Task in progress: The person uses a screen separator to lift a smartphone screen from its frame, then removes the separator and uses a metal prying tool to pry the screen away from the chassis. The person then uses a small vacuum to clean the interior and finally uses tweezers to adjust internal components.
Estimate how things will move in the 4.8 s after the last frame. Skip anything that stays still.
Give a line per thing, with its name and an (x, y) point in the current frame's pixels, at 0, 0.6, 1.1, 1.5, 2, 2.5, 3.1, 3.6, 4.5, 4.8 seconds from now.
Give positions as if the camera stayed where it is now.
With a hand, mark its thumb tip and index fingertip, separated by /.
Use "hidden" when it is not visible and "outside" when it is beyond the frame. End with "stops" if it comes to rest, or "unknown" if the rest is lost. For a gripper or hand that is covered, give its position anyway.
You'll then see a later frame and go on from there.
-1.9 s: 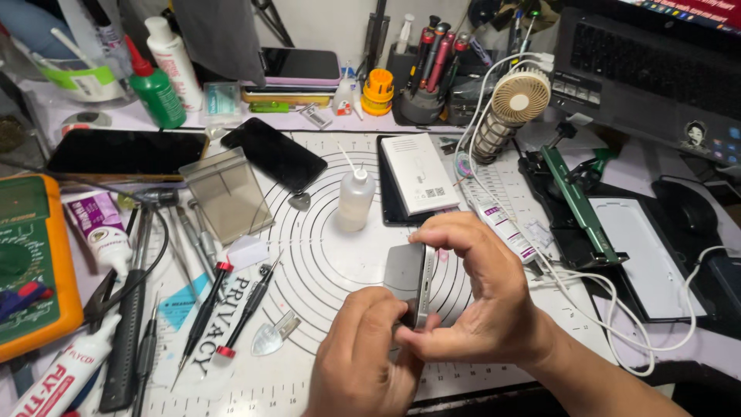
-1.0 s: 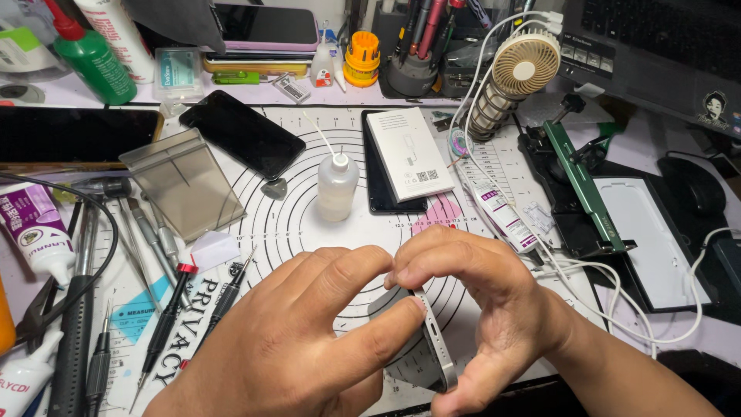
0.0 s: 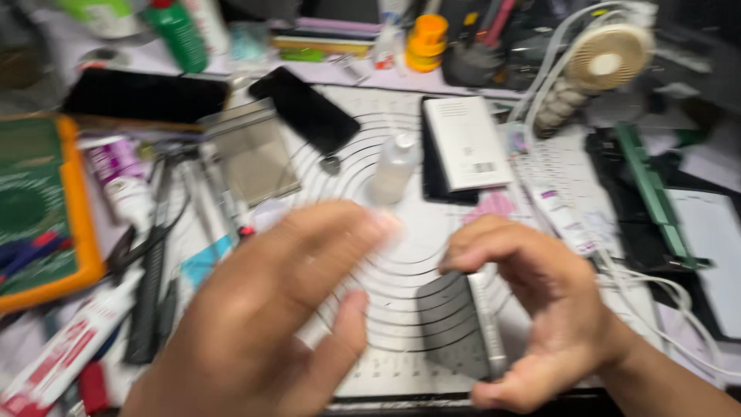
silver-framed smartphone: (463, 324) (489, 307) (490, 311) (489, 297) (484, 308) (488, 314) (491, 322) (496, 322) stops
metal tweezers: (199, 212) (199, 212) (199, 212) (199, 212) hidden hidden (286, 319) (417, 235) (444, 206) (445, 195)
left hand: (367, 303)/(386, 217) (303, 325)/(287, 312) (101, 290)/(92, 278) (119, 367)/(124, 334) (205, 208)/(208, 214) (225, 309)/(219, 288) (314, 320)/(295, 293) (468, 351)/(445, 258) (492, 307)/(462, 224) (491, 297)/(465, 216)
right hand: (484, 392)/(463, 266) (505, 363)/(503, 245) (506, 354)/(509, 244) (512, 339)/(504, 230) (497, 353)/(483, 247) (497, 381)/(476, 261) (502, 392)/(489, 271) (503, 390)/(489, 265) (499, 389)/(483, 265) (503, 385)/(481, 265)

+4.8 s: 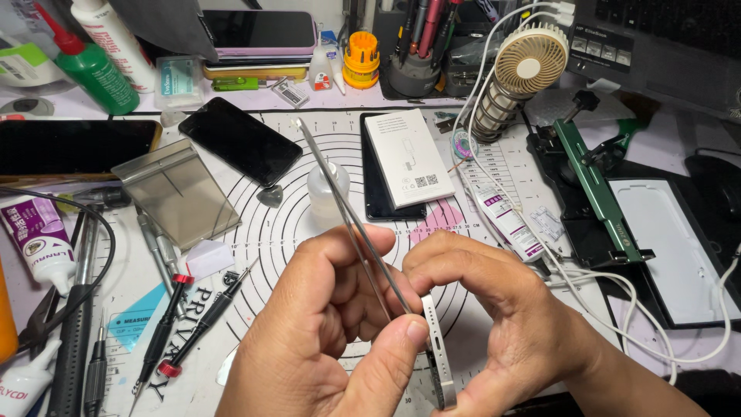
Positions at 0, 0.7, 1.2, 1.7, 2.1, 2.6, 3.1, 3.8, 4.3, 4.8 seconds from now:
silver-framed smartphone: (434, 350) (437, 352) (436, 342) (438, 347) (438, 347) (435, 344) (441, 341) (442, 340) (437, 341) (435, 335)
metal tweezers: (357, 229) (350, 228) (381, 268) (378, 252) (371, 242) (305, 314) (335, 320) (357, 337) outside outside
left hand: (415, 329)/(387, 245) (416, 332)/(381, 243) (432, 380)/(409, 282) (426, 359)/(402, 263) (422, 348)/(395, 252) (417, 373)/(372, 310) (423, 393)/(397, 325) (431, 414)/(402, 346) (482, 404)/(459, 360) outside/(414, 401)
right hand: outside/(410, 293) (445, 415)/(418, 293) outside/(409, 289) outside/(419, 295) outside/(417, 298) outside/(419, 286) (443, 402)/(422, 287) (443, 397)/(419, 286) (448, 393)/(422, 284) (447, 404)/(421, 286)

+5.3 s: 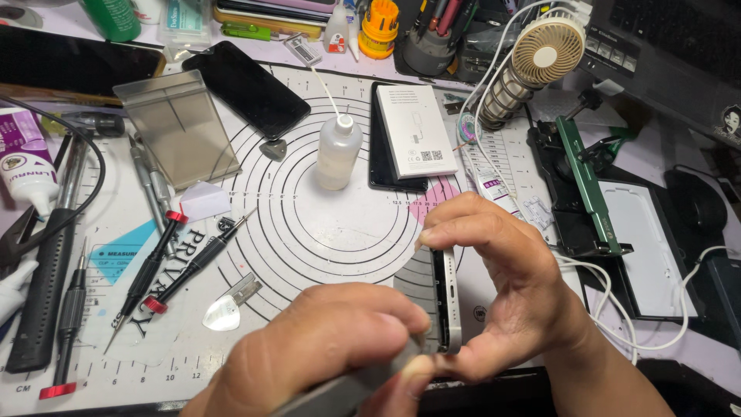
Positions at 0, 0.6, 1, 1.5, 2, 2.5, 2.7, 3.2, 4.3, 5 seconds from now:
silver-framed smartphone: (438, 298) (426, 268) (419, 268) (418, 279) (423, 283) (420, 276) (420, 273) (437, 246) (424, 263) (433, 256)
metal tweezers: (353, 388) (303, 319) (277, 316) hidden hidden hidden (283, 313) (142, 246) (163, 261) (163, 261)
glossy black opening pick: (221, 314) (221, 314) (221, 314) (221, 314) (221, 314) (221, 314) (221, 314) (221, 314) (294, 343) (406, 283)
left hand: (445, 362)/(416, 307) (296, 366)/(295, 328) (297, 328)/(275, 286) (434, 255)/(420, 205) (433, 248)/(408, 192) (366, 268)/(327, 226) (277, 344)/(253, 317) (139, 277)/(122, 284) (288, 338)/(285, 299) (411, 296)/(408, 293)
right hand: (441, 355)/(432, 240) (455, 220)/(425, 183) (449, 211)/(421, 185) (453, 223)/(419, 191) (452, 222)/(416, 192) (447, 215)/(415, 190) (448, 209)/(417, 188) (472, 193)/(440, 169) (467, 208)/(446, 184) (470, 216)/(449, 186)

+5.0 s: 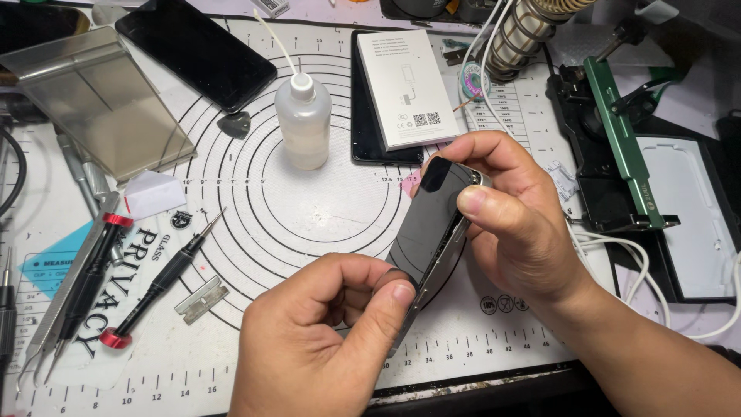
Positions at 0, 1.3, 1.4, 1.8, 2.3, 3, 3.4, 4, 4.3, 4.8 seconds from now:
silver-framed smartphone: (428, 246) (434, 228) (436, 223) (428, 241) (431, 242) (428, 239) (418, 259) (429, 241) stops
glossy black opening pick: (396, 279) (430, 250) (441, 236) (421, 279) (419, 280) (418, 280) (381, 296) (414, 284) (409, 288) (401, 296)
left hand: (403, 294)/(400, 288) (427, 257)/(417, 266) (438, 250)/(428, 259) (424, 284)/(413, 290) (427, 290)/(413, 304) (416, 295)/(404, 305) (386, 306)/(377, 298) (414, 299)/(402, 290) (430, 304)/(418, 307) (428, 310)/(417, 313)
right hand: (472, 195)/(447, 156) (459, 209)/(443, 160) (457, 210)/(443, 161) (455, 215)/(442, 164) (456, 218)/(444, 164) (453, 220)/(442, 166) (460, 217)/(442, 166) (467, 215)/(447, 165) (463, 222)/(445, 165) (462, 226)/(445, 166)

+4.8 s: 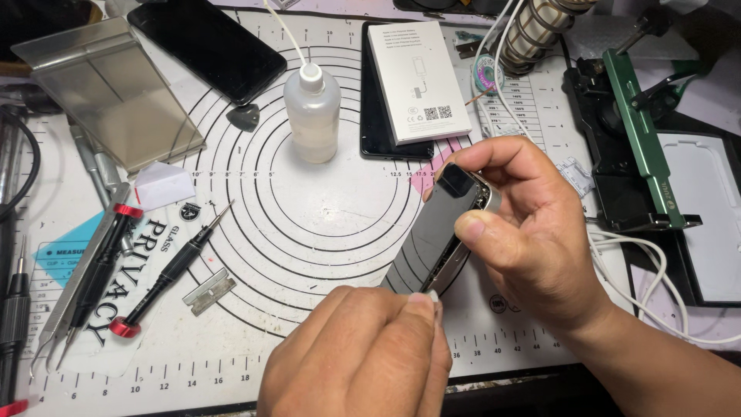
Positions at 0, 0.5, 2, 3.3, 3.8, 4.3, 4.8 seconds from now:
silver-framed smartphone: (440, 241) (434, 245) (438, 252) (433, 255) (434, 256) (433, 256) (437, 260)
glossy black opening pick: (409, 292) (401, 300) (400, 311) hidden (386, 340) (385, 346) (383, 351)
left hand: (436, 306)/(425, 309) (402, 307)/(396, 297) (396, 329)/(394, 313) (400, 365)/(405, 323) (377, 355)/(379, 317) (396, 382)/(396, 338) (375, 368)/(378, 339)
right hand: (472, 222)/(456, 160) (472, 211)/(454, 161) (475, 230)/(458, 164) (460, 252)/(458, 170) (454, 254)/(456, 162) (452, 271)/(459, 170) (449, 284)/(460, 170)

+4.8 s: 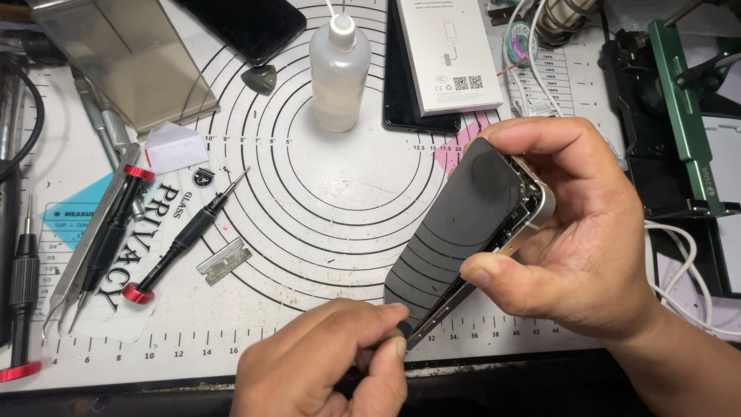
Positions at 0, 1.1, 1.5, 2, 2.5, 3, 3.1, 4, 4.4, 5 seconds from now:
silver-framed smartphone: (465, 237) (467, 237) (468, 239) (469, 239) (446, 254) (422, 262) (430, 271) (438, 303) (431, 308) (427, 313)
glossy black opening pick: (403, 329) (401, 335) (401, 337) hidden hidden hidden hidden (333, 251) stops
left hand: (394, 345)/(398, 316) (391, 341)/(395, 318) (389, 349)/(395, 328) (411, 359)/(402, 334) (371, 350)/(356, 343) (319, 334)/(320, 323) (332, 337)/(332, 333) (335, 262)/(322, 271) (339, 263)/(323, 285) (337, 264)/(316, 289)
right hand: (480, 263)/(497, 142) (476, 274)/(498, 146) (474, 277)/(498, 145) (476, 276)/(498, 143) (454, 297)/(496, 138) (445, 328)/(485, 168) (453, 332)/(491, 187) (480, 356)/(495, 258) (472, 371)/(495, 274) (468, 382)/(484, 284)

